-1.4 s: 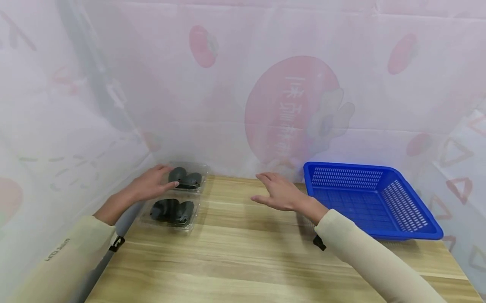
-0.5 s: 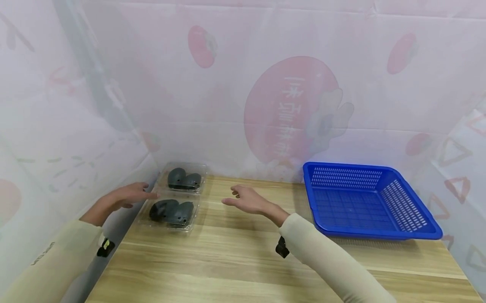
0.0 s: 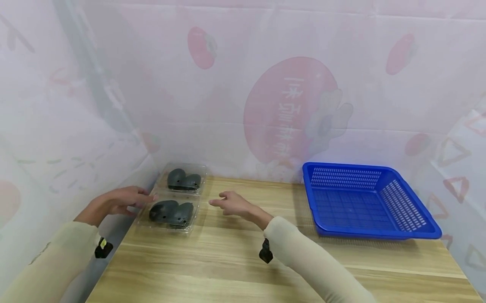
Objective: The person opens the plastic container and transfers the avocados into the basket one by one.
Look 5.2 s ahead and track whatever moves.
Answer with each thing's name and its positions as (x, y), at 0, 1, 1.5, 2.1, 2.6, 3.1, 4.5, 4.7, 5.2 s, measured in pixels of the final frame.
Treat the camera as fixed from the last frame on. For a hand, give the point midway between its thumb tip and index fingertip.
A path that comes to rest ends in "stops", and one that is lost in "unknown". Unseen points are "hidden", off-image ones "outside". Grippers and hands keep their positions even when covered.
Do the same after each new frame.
clear plastic clamshell container: (170, 213) (170, 213) (171, 213) (185, 213) (203, 212) (226, 210) (248, 205) stops
dark green avocado: (181, 214) (181, 214) (183, 214) (196, 214) (213, 213) (235, 210) (257, 206) stops
left hand: (146, 194) (149, 203) (152, 208) (163, 212) (179, 212) (201, 207) (223, 198) stops
right hand: (208, 197) (191, 205) (192, 205) (203, 208) (222, 210) (244, 202) (267, 199) (267, 200) (265, 195)

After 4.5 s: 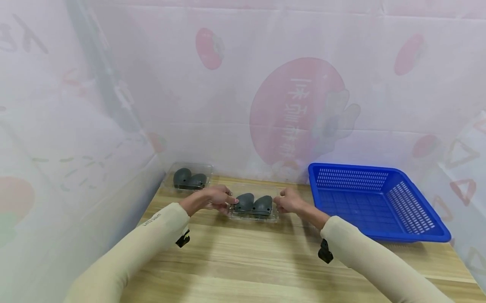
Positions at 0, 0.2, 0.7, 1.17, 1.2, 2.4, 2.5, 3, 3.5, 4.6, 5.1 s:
left hand: (228, 197) (229, 198) (229, 199) (233, 185) (234, 184) (264, 208) (265, 210) (270, 219) stops
right hand: (273, 199) (273, 200) (270, 196) (272, 202) (272, 203) (273, 219) (272, 222) stops

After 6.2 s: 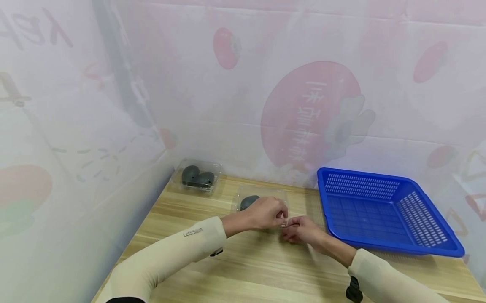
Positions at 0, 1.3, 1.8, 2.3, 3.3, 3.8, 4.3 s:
left hand: (278, 218) (226, 198) (225, 218) stops
right hand: (276, 230) (261, 213) (246, 213) (237, 214) (232, 217) stops

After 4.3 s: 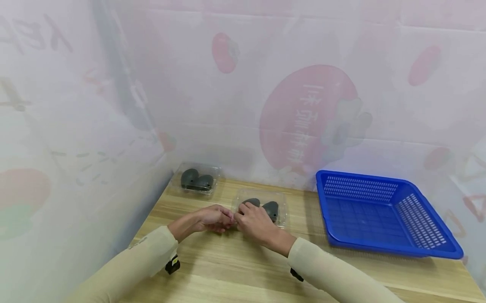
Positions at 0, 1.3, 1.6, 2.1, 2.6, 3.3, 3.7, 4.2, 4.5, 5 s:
left hand: (227, 222) (227, 222) (226, 226) (228, 215) (230, 207) (235, 209) (236, 209) unknown
right hand: (230, 219) (242, 213) (243, 211) (247, 206) (250, 200) (259, 186) (264, 178) (271, 173) (273, 174) (277, 181)

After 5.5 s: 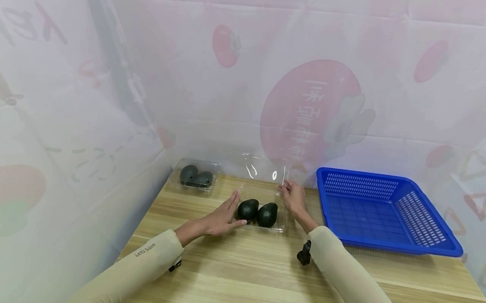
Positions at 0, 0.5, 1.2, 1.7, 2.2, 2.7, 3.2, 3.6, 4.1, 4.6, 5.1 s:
clear plastic clamshell container: (261, 199) (262, 199) (263, 206) (263, 212) stops
dark green avocado: (267, 215) (267, 215) (267, 215) (267, 215) (267, 215) (267, 215) (267, 215) (267, 215) (267, 215) (271, 226) (269, 226)
right hand: (276, 184) (278, 185) (279, 199) (277, 204) (279, 201) (277, 197) (271, 193) (267, 199) (262, 213) (261, 219) (259, 223)

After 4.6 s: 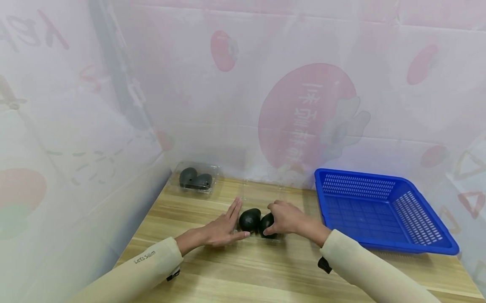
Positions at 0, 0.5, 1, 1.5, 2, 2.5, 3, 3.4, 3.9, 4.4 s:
dark green avocado: (269, 226) (268, 225) (267, 225) (266, 225) (267, 224) (269, 221) (270, 218) (275, 214) (282, 205) (296, 193)
right hand: (260, 220) (258, 224) (258, 229) (256, 232) (256, 227) (257, 220) (259, 217) (263, 213) (269, 204) (282, 192)

